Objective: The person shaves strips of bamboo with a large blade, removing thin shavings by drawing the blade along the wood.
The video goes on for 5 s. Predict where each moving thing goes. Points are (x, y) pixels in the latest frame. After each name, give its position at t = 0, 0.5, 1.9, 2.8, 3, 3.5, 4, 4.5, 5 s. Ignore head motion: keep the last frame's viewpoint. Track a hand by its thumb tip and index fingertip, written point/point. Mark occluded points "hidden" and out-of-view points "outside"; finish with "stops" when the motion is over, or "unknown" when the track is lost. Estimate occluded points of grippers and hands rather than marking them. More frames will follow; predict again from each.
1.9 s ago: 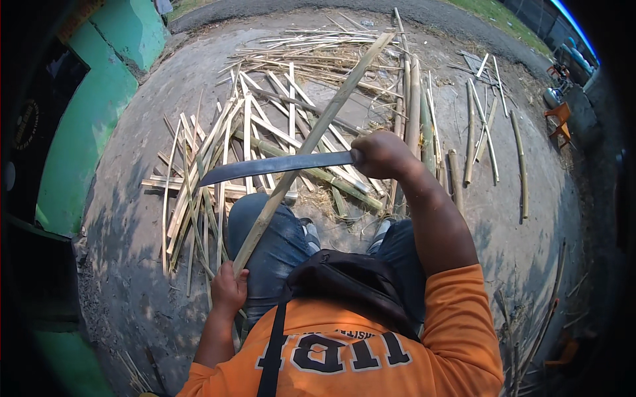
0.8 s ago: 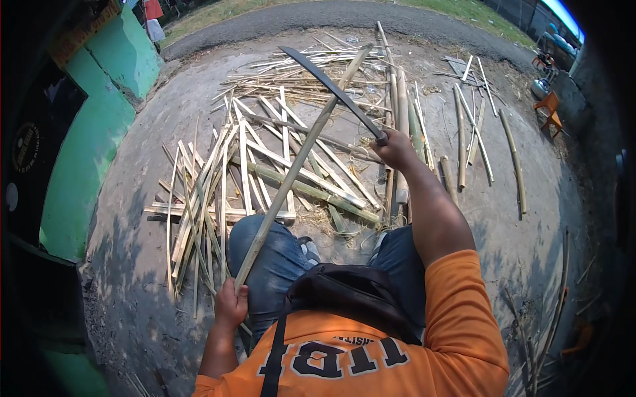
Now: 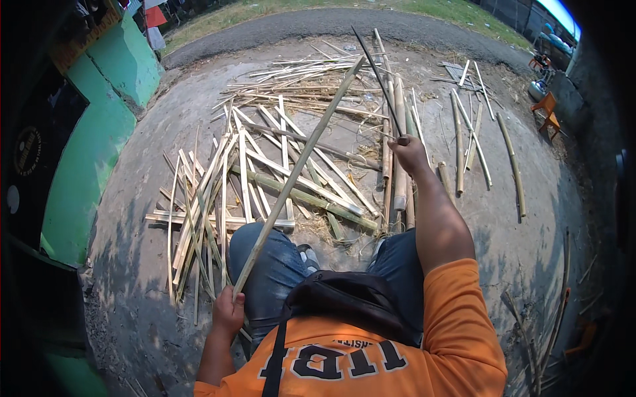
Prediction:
long steel machete: (386, 93) (292, 146) (320, 124) (301, 151) (309, 144) (293, 160) (284, 160) (307, 125) (331, 110)
long flat bamboo strip: (295, 173) (296, 208) (296, 198) (300, 209) (302, 209) (300, 206) (295, 195) (296, 198) (298, 204)
left hand: (244, 292)/(238, 292) (246, 330)/(243, 330) (249, 326)/(245, 326) stops
right hand: (390, 141)/(396, 146) (357, 163)/(366, 160) (371, 164)/(375, 162) (364, 168)/(368, 170) (369, 166)/(373, 165) (360, 165)/(365, 164) (353, 175)/(357, 172) (361, 164)/(368, 163) (365, 161)/(378, 162)

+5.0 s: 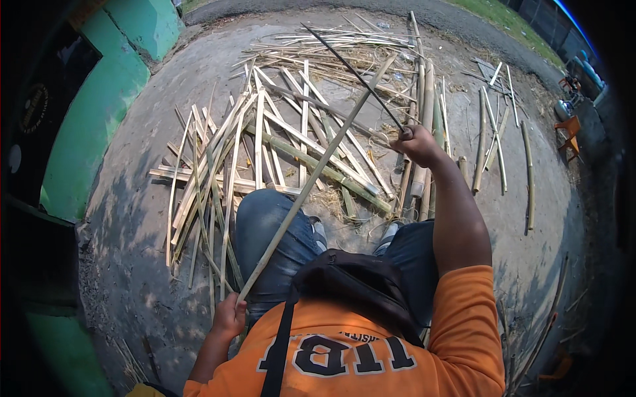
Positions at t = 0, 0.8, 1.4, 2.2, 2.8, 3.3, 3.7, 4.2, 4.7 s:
long steel machete: (364, 81) (311, 133) (327, 92) (330, 96) (321, 124) (310, 152) (298, 161) (300, 154) (289, 156)
right hand: (393, 141)/(405, 144) (382, 150)/(385, 152) (381, 149)/(389, 141) (380, 135)/(384, 141) (385, 145)/(389, 150) (378, 157)/(382, 159) (371, 158)/(372, 161) (371, 158)/(373, 161) (361, 159)/(365, 163)

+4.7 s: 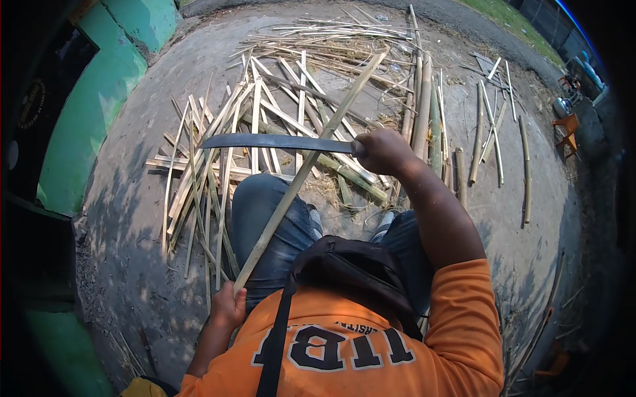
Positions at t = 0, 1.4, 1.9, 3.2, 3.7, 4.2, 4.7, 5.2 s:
long steel machete: (288, 142) (303, 120) (299, 125) (297, 128) (285, 153) (288, 152) (324, 89) (450, 95)
long flat bamboo strip: (306, 168) (305, 165) (305, 165) (310, 162) (311, 158) (310, 156) (311, 153) (307, 157)
right hand: (360, 146)/(364, 150) (375, 135)/(379, 137) (371, 134)/(373, 139) (374, 123)/(379, 127) (365, 137)/(370, 139) (365, 140)/(371, 143) (389, 128)/(392, 131) (426, 121)/(430, 127)

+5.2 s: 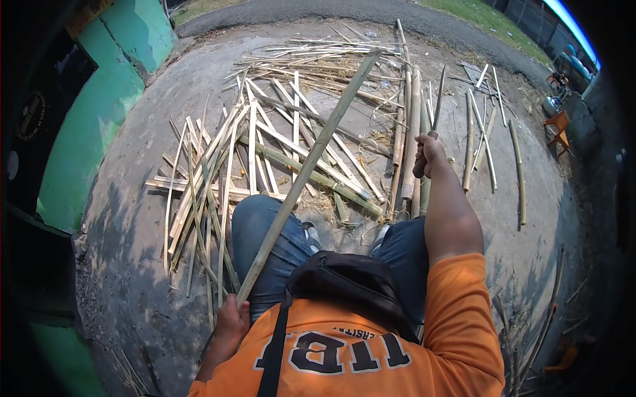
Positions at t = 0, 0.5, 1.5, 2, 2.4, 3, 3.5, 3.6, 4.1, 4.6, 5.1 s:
long steel machete: (438, 107) (413, 103) (408, 87) (277, 162) (301, 132) (280, 174) (276, 175) (274, 175) (277, 168) (274, 168) (289, 159)
long flat bamboo strip: (304, 175) (307, 176) (293, 163) (289, 174) (292, 178) (299, 174) (297, 165) (295, 164) (293, 167) (294, 162) (295, 157)
left hand: (250, 300)/(240, 300) (253, 297)/(239, 291) (223, 289)/(230, 304) (232, 285)/(233, 296) (234, 286)/(231, 298) (237, 290)/(231, 300) (238, 287)/(233, 296) stops
right hand: (417, 133)/(421, 140) (407, 137)/(413, 146) (407, 130)/(415, 139) (351, 154)/(354, 154) (357, 155)/(357, 154) (351, 177)/(356, 170) (346, 172)/(349, 170) (343, 171)/(347, 169) (340, 174)/(349, 167) (338, 172)/(349, 163) (352, 153)/(364, 148)

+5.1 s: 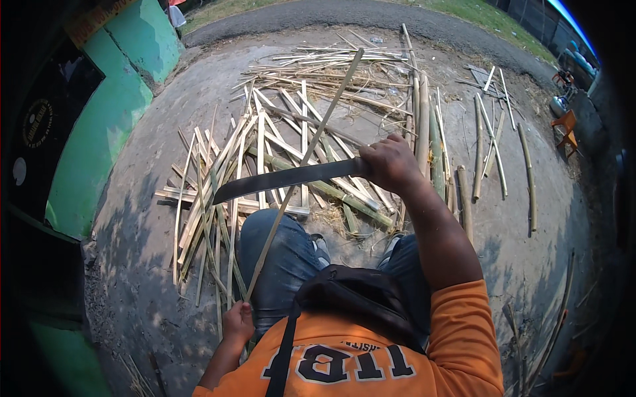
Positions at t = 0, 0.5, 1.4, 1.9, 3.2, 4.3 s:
long steel machete: (294, 176) (292, 161) (299, 145) (289, 165) (306, 135) (317, 125)
long flat bamboo strip: (301, 172) (295, 173) (302, 180) (298, 184) (286, 180) (293, 179)
left hand: (249, 301)/(247, 310) (252, 301)/(252, 312) (250, 301)/(244, 312) (248, 300)/(243, 312) (238, 295)/(248, 317) (238, 295)/(243, 315)
right hand: (357, 168)/(370, 162) (358, 179)/(367, 168) (368, 166)/(373, 164) (360, 172)/(366, 171) (366, 162)/(364, 161) (376, 160)/(377, 160)

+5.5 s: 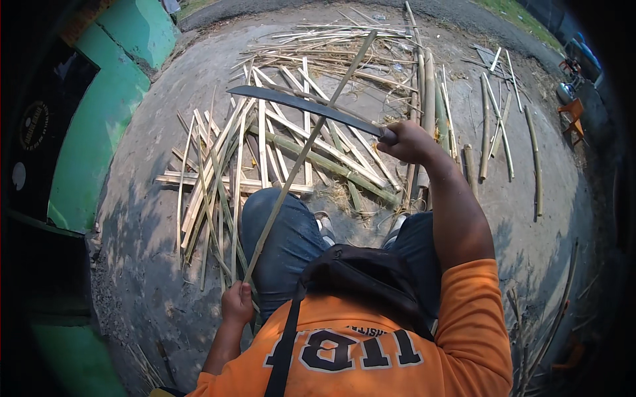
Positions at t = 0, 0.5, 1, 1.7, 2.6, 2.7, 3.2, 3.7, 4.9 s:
long steel machete: (318, 109) (309, 117) (309, 124) (306, 125) (303, 120) (304, 118) (303, 117) (296, 134) (297, 136)
long flat bamboo strip: (304, 154) (304, 160) (301, 168) (303, 163) (300, 164) (303, 164) (303, 163) (300, 165) (298, 169)
left hand: (249, 281)/(245, 293) (240, 294)/(249, 309) (240, 286)/(251, 308) (242, 287)/(258, 304) stops
right hand: (383, 145)/(387, 139) (388, 149)/(391, 140) (379, 157)/(380, 143) (380, 144)/(387, 133) (374, 137)/(378, 134) (375, 139)/(381, 137) (372, 142)/(383, 138) (371, 135)/(375, 135) (372, 138)/(376, 137)

